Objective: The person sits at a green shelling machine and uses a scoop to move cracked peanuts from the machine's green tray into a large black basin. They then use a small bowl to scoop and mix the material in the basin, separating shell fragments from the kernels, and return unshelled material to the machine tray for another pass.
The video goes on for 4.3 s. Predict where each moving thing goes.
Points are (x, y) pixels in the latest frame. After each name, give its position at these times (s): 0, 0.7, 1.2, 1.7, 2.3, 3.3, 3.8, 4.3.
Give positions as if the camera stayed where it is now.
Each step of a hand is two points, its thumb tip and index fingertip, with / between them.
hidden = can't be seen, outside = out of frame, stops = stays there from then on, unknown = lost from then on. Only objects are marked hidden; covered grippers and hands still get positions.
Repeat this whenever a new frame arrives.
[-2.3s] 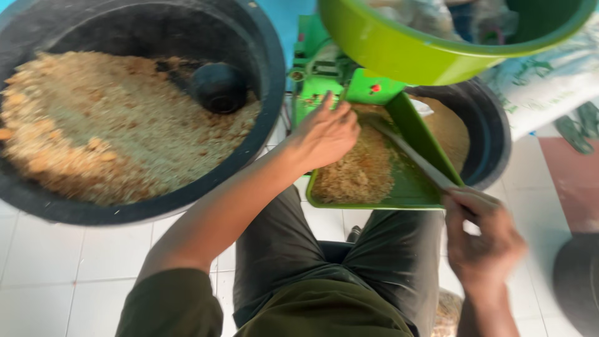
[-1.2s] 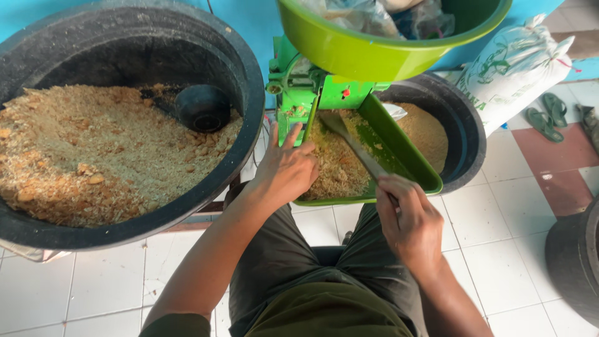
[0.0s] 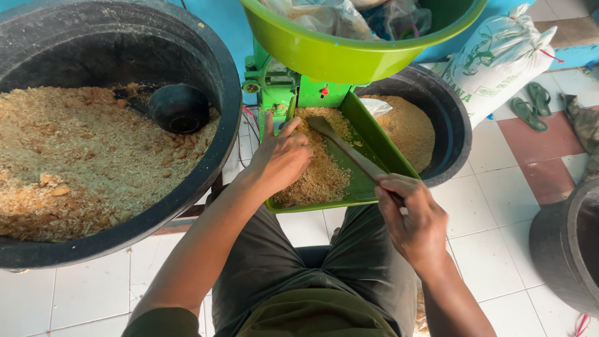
wooden spatula: (361, 161) (338, 158) (333, 175) (341, 214) (285, 207) (322, 204) (293, 213) (310, 192)
left hand: (304, 161)/(303, 160) (287, 168)/(285, 158) (279, 181)/(277, 174) (264, 224)/(261, 209) (239, 220)/(242, 218) (234, 205)/(234, 210) (232, 211)/(228, 206) (229, 201)/(229, 206)
right hand: (382, 193)/(391, 188) (355, 192)/(358, 186) (346, 211)/(349, 205) (383, 257)/(396, 253) (307, 245)/(316, 242) (363, 251)/(369, 243) (320, 263)/(327, 257) (327, 218)/(335, 216)

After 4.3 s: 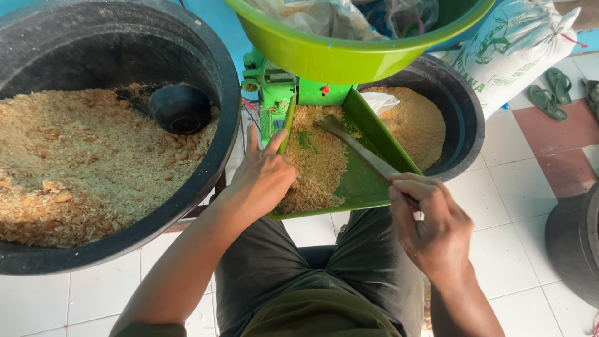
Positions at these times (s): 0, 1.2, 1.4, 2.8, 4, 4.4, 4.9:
wooden spatula: (372, 160) (363, 152) (366, 154) (385, 136) (449, 169) (399, 134) (475, 178)
left hand: (280, 175)/(280, 180) (316, 178)/(317, 169) (322, 170)/(317, 159) (326, 166)/(320, 153) (342, 175)/(335, 170) (322, 168)/(327, 162) (314, 137)/(312, 145)
right hand: (389, 185)/(398, 181) (388, 185)/(397, 180) (393, 181)/(402, 175) (400, 164)/(398, 150) (507, 222)/(501, 194) (420, 163)/(419, 149) (558, 217)/(567, 195)

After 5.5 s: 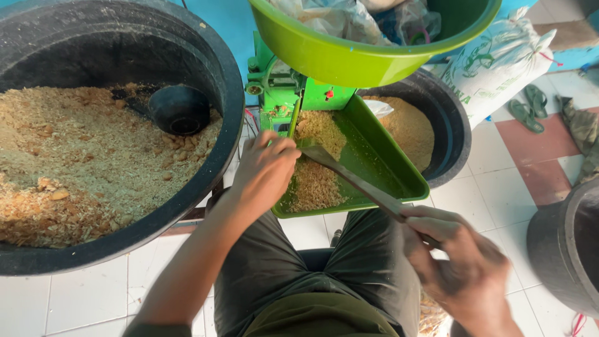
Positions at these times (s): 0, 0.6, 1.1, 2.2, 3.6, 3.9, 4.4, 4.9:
wooden spatula: (370, 191) (402, 199) (341, 179) (333, 149) (374, 164) (387, 164) (390, 145) (403, 141)
left hand: (289, 166)/(297, 158) (290, 124)/(287, 131) (223, 177)/(207, 177) (193, 271)/(191, 264) (293, 171)/(298, 170) (301, 177)/(301, 171) (311, 168)/(312, 159) (302, 166)/(304, 155)
right hand: (405, 227)/(419, 219) (444, 237)/(460, 232) (358, 209)/(372, 205) (358, 180)/(363, 176) (416, 205)/(422, 195) (449, 195)/(447, 188) (425, 170)/(430, 162) (454, 172)/(460, 165)

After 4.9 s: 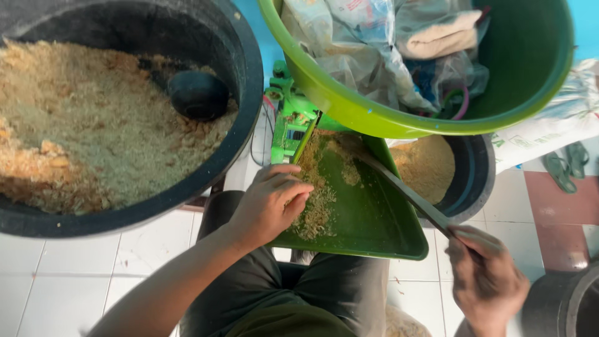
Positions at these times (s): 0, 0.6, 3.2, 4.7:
wooden spatula: (412, 195) (393, 186) (379, 175) (410, 215)
left hand: (304, 198)/(309, 188) (300, 197)/(302, 191) (325, 176)/(322, 174) (271, 117)/(275, 110)
right hand: (455, 242)/(463, 238) (419, 232)/(426, 224) (405, 186)/(409, 185) (445, 253)/(456, 251)

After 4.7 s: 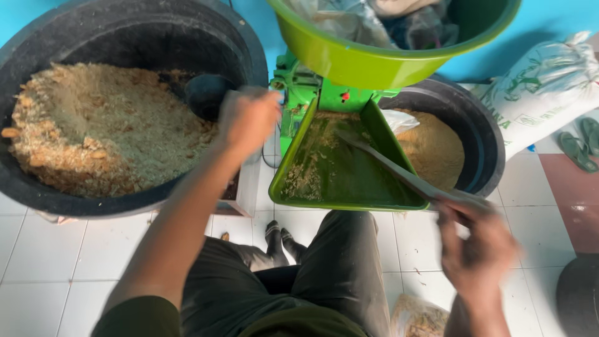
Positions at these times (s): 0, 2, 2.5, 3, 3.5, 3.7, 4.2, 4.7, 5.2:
wooden spatula: (402, 172) hidden hidden (417, 184) (396, 156) (384, 150) (381, 126) (381, 126) hidden
small black bowl with red inside: (208, 95) (184, 79) (231, 112) (189, 116) (158, 113) (140, 117) (126, 129) (124, 100) (126, 67)
left hand: (273, 108)/(276, 101) (180, 89)/(167, 63) (222, 133)/(229, 95) (170, 138)/(188, 97) (168, 146)/(149, 97) (160, 140)/(104, 103) (93, 152)/(85, 152) (91, 149)/(66, 145) (108, 169)/(52, 164)

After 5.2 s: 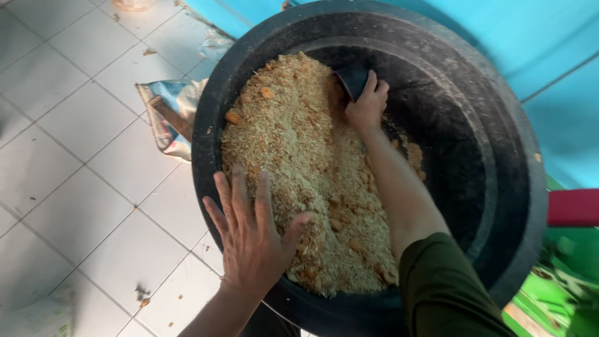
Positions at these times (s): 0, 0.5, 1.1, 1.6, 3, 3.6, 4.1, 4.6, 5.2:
small black bowl with red inside: (354, 82) (348, 159) (321, 86) (343, 156) (383, 107) (291, 88) (332, 142) (415, 146) (432, 185)
left hand: (309, 220)/(262, 176) (309, 215)/(270, 175) (305, 215)/(273, 182) (299, 205)/(271, 175) (295, 206)/(272, 175) (291, 211)/(266, 183) (281, 201)/(266, 177) (282, 195)/(287, 179) (362, 249)/(360, 245)
right hand: (349, 95)/(371, 53) (362, 179)/(337, 144) (317, 101)/(327, 55) (358, 176)/(335, 140) (384, 134)/(381, 88) (291, 100)/(302, 61) (351, 164)/(335, 121) (426, 170)/(436, 119) (433, 195)/(448, 146)

